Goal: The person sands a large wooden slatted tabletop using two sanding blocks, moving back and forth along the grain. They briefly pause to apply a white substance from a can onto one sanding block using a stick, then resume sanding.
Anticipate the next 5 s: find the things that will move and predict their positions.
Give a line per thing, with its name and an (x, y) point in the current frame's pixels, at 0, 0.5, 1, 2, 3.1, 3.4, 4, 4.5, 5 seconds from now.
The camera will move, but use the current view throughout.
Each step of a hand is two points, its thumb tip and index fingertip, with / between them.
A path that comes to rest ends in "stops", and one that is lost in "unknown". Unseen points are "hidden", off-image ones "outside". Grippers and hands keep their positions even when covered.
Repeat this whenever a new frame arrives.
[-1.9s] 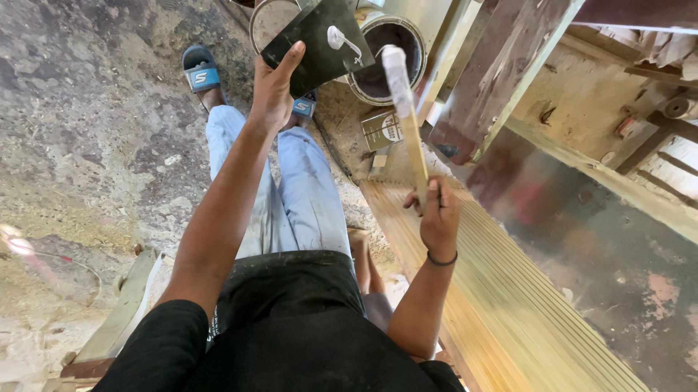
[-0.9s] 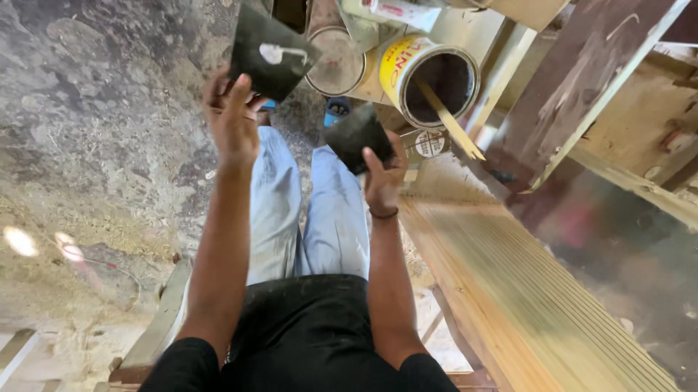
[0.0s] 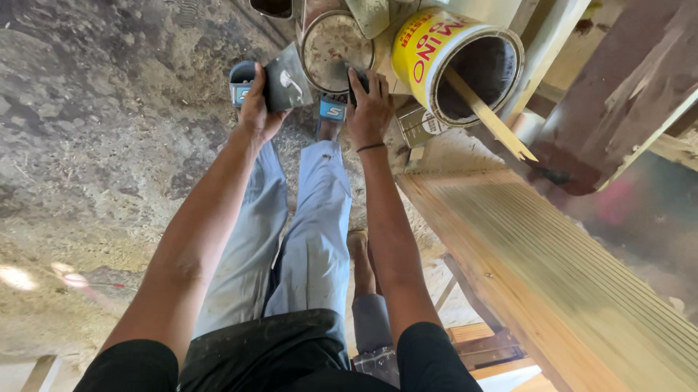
dark metal scraper plate with white putty: (287, 79) (288, 86) (266, 93) outside outside outside outside outside outside
plain dark metal scraper plate: (357, 85) (351, 78) (362, 110) outside outside outside outside outside outside
left hand: (254, 62)/(278, 64) (258, 69)/(277, 71) (227, 76)/(259, 73) outside outside outside outside outside outside
right hand: (350, 95)/(350, 65) (344, 92)/(345, 58) (363, 113)/(358, 98) outside outside outside outside outside outside

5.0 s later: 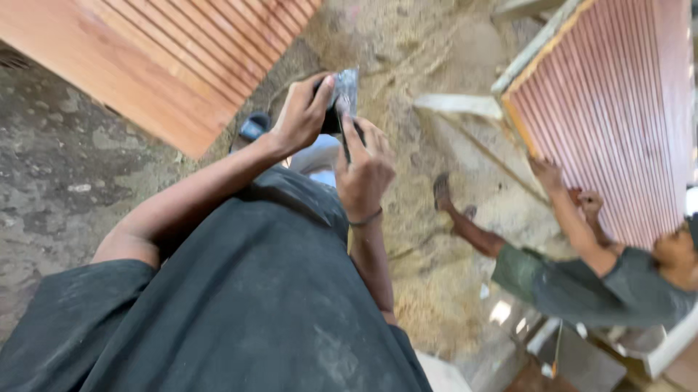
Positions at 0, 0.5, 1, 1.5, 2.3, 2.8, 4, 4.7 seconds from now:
dark metal scraper plate with white putty: (339, 100) outside outside outside hidden hidden hidden hidden
plain dark metal scraper plate: (347, 136) (494, 13) outside outside outside hidden hidden hidden
left hand: (331, 88)/(332, 95) outside outside outside unknown
right hand: (347, 150)/(349, 122) (488, 18)/outside outside outside outside unknown

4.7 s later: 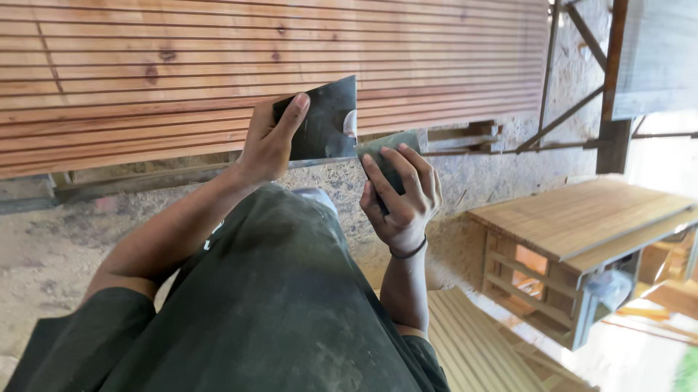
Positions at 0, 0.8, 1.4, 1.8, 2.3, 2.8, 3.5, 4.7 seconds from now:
dark metal scraper plate with white putty: (323, 121) (264, 41) (177, 87) (222, 64) (228, 65) (231, 72) (232, 68) outside
plain dark metal scraper plate: (389, 159) (396, 83) (339, 45) outside outside outside outside outside
left hand: (303, 96)/(297, 127) (219, 36)/(229, 16) (155, 87)/(165, 74) (203, 45)/(223, 42) (214, 46)/(239, 49) (219, 56)/(247, 64) (215, 47)/(242, 54) outside
right hand: (371, 180)/(367, 157) (402, 74)/(388, 69) (342, 44)/(333, 35) outside outside outside outside outside

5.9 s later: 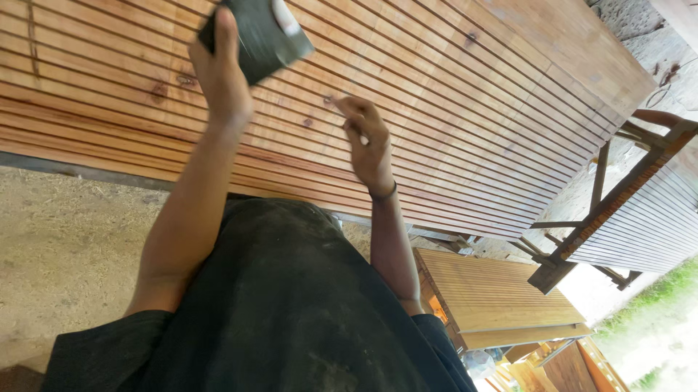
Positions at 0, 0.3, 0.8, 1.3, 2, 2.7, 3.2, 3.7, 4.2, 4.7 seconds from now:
dark metal scraper plate with white putty: (262, 35) (233, 52) (247, 56) (247, 63) (247, 57) (249, 58) (248, 55) (246, 55) (252, 52) (250, 58)
plain dark metal scraper plate: (349, 114) (357, 75) (350, 56) (356, 53) (351, 50) (350, 63) (351, 43) (340, 64) (381, 62) (375, 60)
left hand: (221, 26)/(228, 20) (230, 14)/(253, 23) (243, 26)/(270, 40) (244, 33)/(267, 48) (243, 30)/(267, 45) (243, 28)/(267, 39) (243, 27)/(268, 39) (242, 28)/(263, 37) (247, 26)/(272, 37) (244, 31)/(268, 44)
right hand: (350, 127)/(341, 101) (376, 76)/(366, 62) (365, 61)/(358, 54) (370, 49)/(364, 45) (362, 56)/(359, 55) (359, 63)/(352, 54) (366, 41)/(360, 42) (355, 64)/(339, 66) (365, 72)/(373, 46) (359, 69)/(369, 41)

